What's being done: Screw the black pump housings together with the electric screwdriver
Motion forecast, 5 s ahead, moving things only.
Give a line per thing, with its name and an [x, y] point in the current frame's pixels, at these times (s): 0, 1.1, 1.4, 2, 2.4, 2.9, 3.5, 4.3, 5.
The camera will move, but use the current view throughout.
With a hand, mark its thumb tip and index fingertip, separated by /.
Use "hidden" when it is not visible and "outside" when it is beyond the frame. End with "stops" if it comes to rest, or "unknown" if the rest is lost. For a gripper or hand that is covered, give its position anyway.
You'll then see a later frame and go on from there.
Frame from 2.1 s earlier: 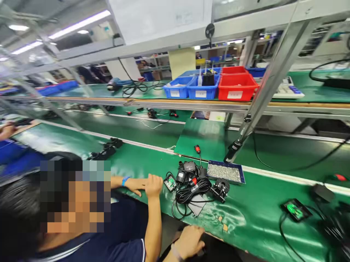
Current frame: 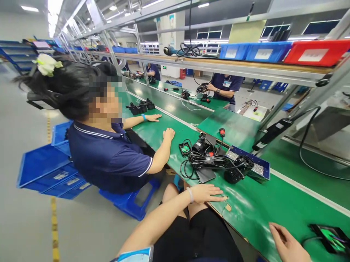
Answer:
black electric screwdriver: [272, 134] [272, 134] [272, 134] [272, 134] [272, 134] [272, 134] [272, 139] [337, 159] [309, 174]
left hand: [209, 202]/[223, 200] [201, 201]/[214, 196] [203, 210]/[214, 197] [208, 213]/[215, 198] [212, 214]/[217, 198] [231, 173]/[235, 152] [242, 186]/[246, 166] [231, 164]/[242, 155] [314, 212]/[293, 211]
right hand: [265, 222]/[266, 225] [249, 219]/[261, 212] [242, 201]/[249, 193] [235, 173]/[241, 155] unknown

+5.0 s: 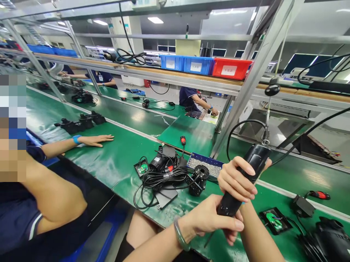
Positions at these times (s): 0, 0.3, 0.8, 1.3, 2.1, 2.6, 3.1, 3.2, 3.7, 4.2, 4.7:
black electric screwdriver: [243, 180] [250, 190] [254, 200] [243, 186] [238, 142] [233, 139] [233, 142] [233, 141] [231, 144] [216, 137] [200, 137]
left hand: [249, 227]/[239, 223] [243, 235]/[232, 228] [249, 247]/[228, 236] [241, 242]/[227, 229] [202, 194]/[202, 170] [203, 195]/[203, 170] [203, 196]/[203, 172] [203, 196]/[203, 172] [203, 196]/[203, 172] [202, 195]/[204, 172] [204, 193]/[206, 170]
right hand: [263, 165]/[254, 172] [282, 181]/[260, 196] [289, 184]/[268, 213] [267, 170]/[256, 195] [267, 134]/[224, 136] [261, 132]/[217, 138] [259, 139]/[215, 147] [259, 139]/[215, 147] [260, 140]/[215, 149] [239, 119]/[208, 132] [212, 132]/[198, 136]

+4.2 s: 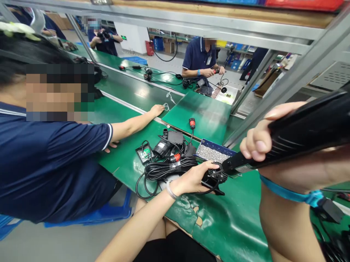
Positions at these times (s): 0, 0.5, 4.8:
black electric screwdriver: [298, 136] [252, 131] hidden
small black pump housing with cable: [214, 179] [217, 178] [222, 173]
left hand: [215, 192]/[219, 166] [218, 190]/[222, 165] [225, 170]/[223, 162]

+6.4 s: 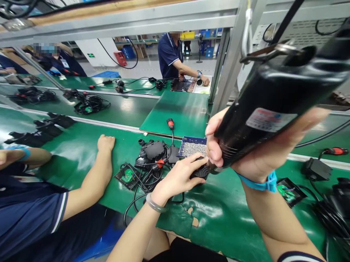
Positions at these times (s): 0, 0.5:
black electric screwdriver: [265, 113] [276, 113]

